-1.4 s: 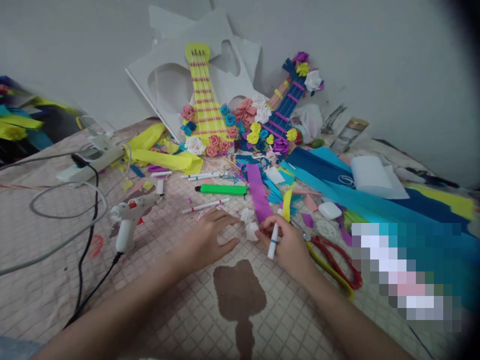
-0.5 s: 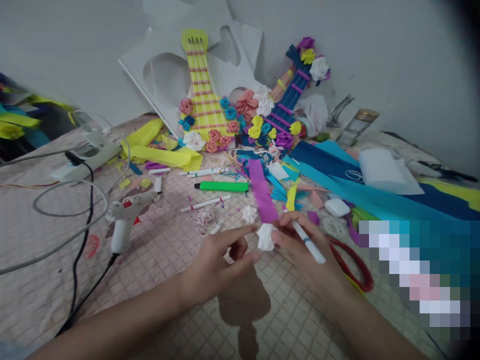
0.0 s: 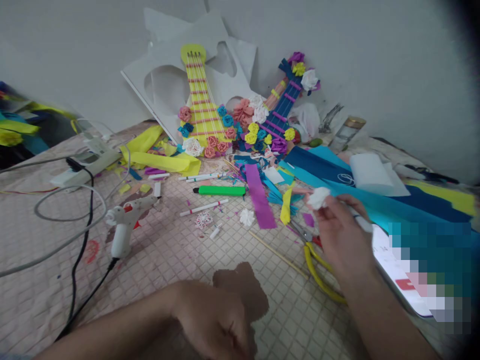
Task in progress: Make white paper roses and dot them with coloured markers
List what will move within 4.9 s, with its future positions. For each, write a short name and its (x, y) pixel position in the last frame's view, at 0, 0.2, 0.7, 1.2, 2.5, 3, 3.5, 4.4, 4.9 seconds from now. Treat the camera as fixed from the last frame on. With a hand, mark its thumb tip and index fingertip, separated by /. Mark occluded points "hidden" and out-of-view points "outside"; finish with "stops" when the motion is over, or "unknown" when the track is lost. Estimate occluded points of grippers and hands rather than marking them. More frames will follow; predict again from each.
white paper rose: (318, 198) (271, 232) (254, 241) (254, 248) (250, 244) stops
white marker with purple tip: (359, 219) (310, 236) (317, 248) (314, 234) (308, 263) (306, 259) (304, 262) (308, 256) (305, 258)
left hand: outside (263, 278)/(266, 248) (256, 256)/(254, 231) (261, 264)/(260, 237) (251, 246)/(246, 238) (252, 246)/(248, 238) (254, 251)/(248, 240) stops
right hand: (325, 199)/(339, 201) (277, 228)/(286, 223) (288, 222)/(281, 218) (296, 225)/(292, 223) (288, 246)/(277, 228) (287, 252)/(282, 238) (280, 254)/(278, 251) (287, 246)/(283, 245) (283, 251)/(280, 248)

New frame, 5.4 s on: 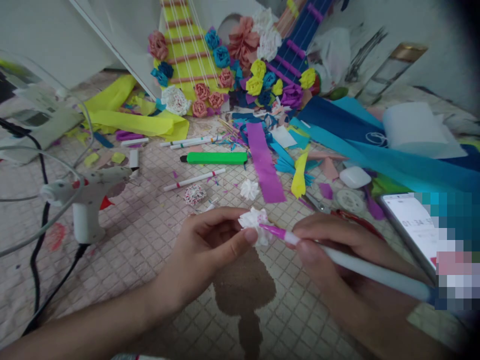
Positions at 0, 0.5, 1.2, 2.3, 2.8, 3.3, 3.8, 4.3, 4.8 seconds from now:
white paper rose: (255, 225) (255, 222) (254, 221) (252, 219) (250, 214) stops
white marker with purple tip: (347, 260) (349, 255) (354, 252) (353, 244) (352, 253) (353, 242) (349, 244) (340, 259) (338, 253)
left hand: (261, 233)/(256, 223) (258, 229)/(254, 219) (258, 231)/(253, 217) (252, 226)/(251, 216) (249, 219)/(248, 213) (250, 222)/(250, 215) stops
right hand: (297, 245)/(296, 245) (300, 241)/(299, 241) (307, 238)/(306, 238) (303, 232)/(302, 234) (302, 238)/(300, 238) (311, 224)/(312, 226) (309, 231)/(308, 233) (294, 242)/(294, 240) (295, 237)/(294, 234)

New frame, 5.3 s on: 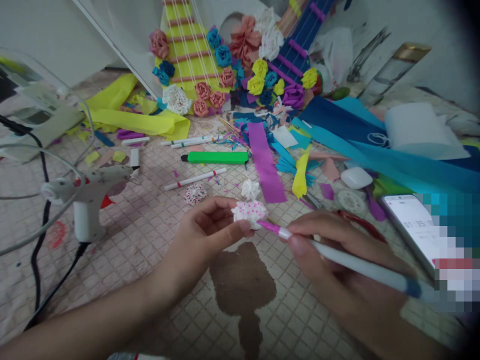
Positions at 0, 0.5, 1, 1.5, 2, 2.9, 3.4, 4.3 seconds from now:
white marker with purple tip: (341, 257) (350, 265) (355, 263) (356, 254) (353, 252) (335, 252) (350, 255) (345, 245)
left hand: (251, 223)/(240, 211) (249, 219)/(236, 215) (250, 219)/(242, 217) (250, 219)/(241, 213) (249, 220)/(240, 215) (248, 217)/(242, 215) (247, 217)/(239, 217) (249, 221)/(239, 221)
right hand: (295, 241)/(293, 241) (300, 241)/(297, 244) (305, 239)/(308, 242) (308, 234)/(305, 236) (304, 237)/(301, 240) (290, 235)/(289, 235) (304, 237)/(304, 237) (303, 230)/(302, 229)

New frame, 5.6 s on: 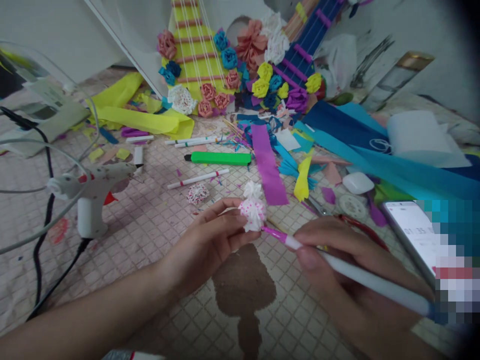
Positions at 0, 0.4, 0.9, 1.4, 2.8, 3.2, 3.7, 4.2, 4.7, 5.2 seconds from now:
white marker with purple tip: (347, 269) (342, 261) (357, 267) (358, 269) (358, 270) (366, 270) (365, 259) (358, 262) (358, 267) (358, 273)
left hand: (248, 218)/(246, 207) (254, 226)/(256, 201) (256, 229)/(260, 208) (260, 230)/(257, 214) (253, 222)/(253, 218) (257, 227)/(256, 216) (260, 235)/(258, 221) (260, 236)/(257, 220) (258, 231)/(256, 220) (260, 231)/(255, 220)
right hand: (298, 247)/(296, 245) (297, 242)/(294, 240) (313, 243)/(312, 240) (310, 248)/(310, 248) (309, 249)/(309, 246) (314, 250)/(313, 245) (330, 234)/(324, 237) (323, 240)/(316, 243) (314, 248)/(314, 251) (310, 249)/(309, 252)

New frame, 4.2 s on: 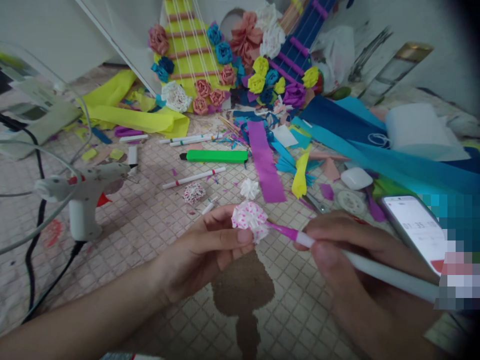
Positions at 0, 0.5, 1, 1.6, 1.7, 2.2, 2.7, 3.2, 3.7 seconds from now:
white paper rose: (250, 220) (248, 218) (248, 218) (253, 223) (254, 224) (254, 237) (242, 236) stops
white marker with purple tip: (355, 261) (355, 266) (356, 273) (366, 270) (359, 268) (378, 227) (354, 206) (343, 211) (319, 225)
small white marker cap: (208, 208) (208, 208) (208, 208) (208, 208) (208, 208) (208, 208) (208, 208) (210, 208) (218, 232)
left hand: (255, 236)/(253, 219) (253, 231)/(252, 219) (255, 231)/(251, 219) (260, 242)/(255, 222) (261, 243)/(257, 221) (248, 244)/(258, 237) (203, 174)/(202, 180) (225, 209)/(224, 206) (248, 232)/(243, 224)
right hand: (320, 239)/(313, 242) (311, 246)/(310, 250) (307, 248)/(305, 252) (321, 242)/(318, 242) (305, 249)/(302, 247) (332, 207)/(330, 207) (330, 191)/(324, 195) (316, 202)/(309, 205) (280, 228)/(283, 224)

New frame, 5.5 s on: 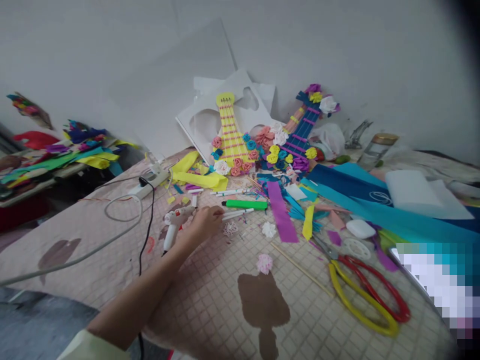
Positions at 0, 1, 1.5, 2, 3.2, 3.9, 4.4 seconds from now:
white paper rose: (265, 263) (265, 263) (265, 263) (265, 263) (265, 263) (264, 262) (272, 228)
white marker with orange tip: (229, 192) (229, 192) (230, 192) (251, 202) (369, 251) (369, 254) (304, 226)
left hand: (226, 215)/(223, 214) (227, 216)/(225, 213) (228, 194)/(226, 190) (241, 207)/(241, 206) (249, 272)/(233, 301) (266, 278)/(267, 259) (279, 239)/(275, 221)

